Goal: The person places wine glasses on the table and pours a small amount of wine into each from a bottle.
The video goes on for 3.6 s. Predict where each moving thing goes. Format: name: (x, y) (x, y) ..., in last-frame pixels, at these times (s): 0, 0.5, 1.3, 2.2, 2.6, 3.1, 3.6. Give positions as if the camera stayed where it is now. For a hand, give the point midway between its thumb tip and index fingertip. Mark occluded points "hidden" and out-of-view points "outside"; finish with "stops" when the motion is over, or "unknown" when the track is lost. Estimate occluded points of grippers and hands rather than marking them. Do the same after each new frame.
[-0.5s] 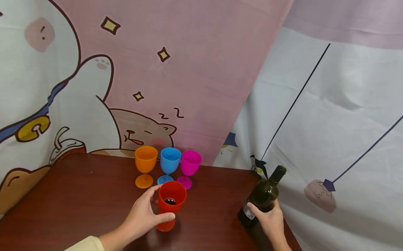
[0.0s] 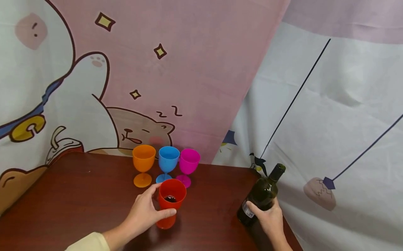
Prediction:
red plastic wine glass: (170, 202) (185, 195) (205, 188) (208, 177) (209, 173) (212, 171) (212, 171)
left hand: (175, 197) (189, 192) (209, 185) (212, 178) (213, 176) (219, 176) (213, 195)

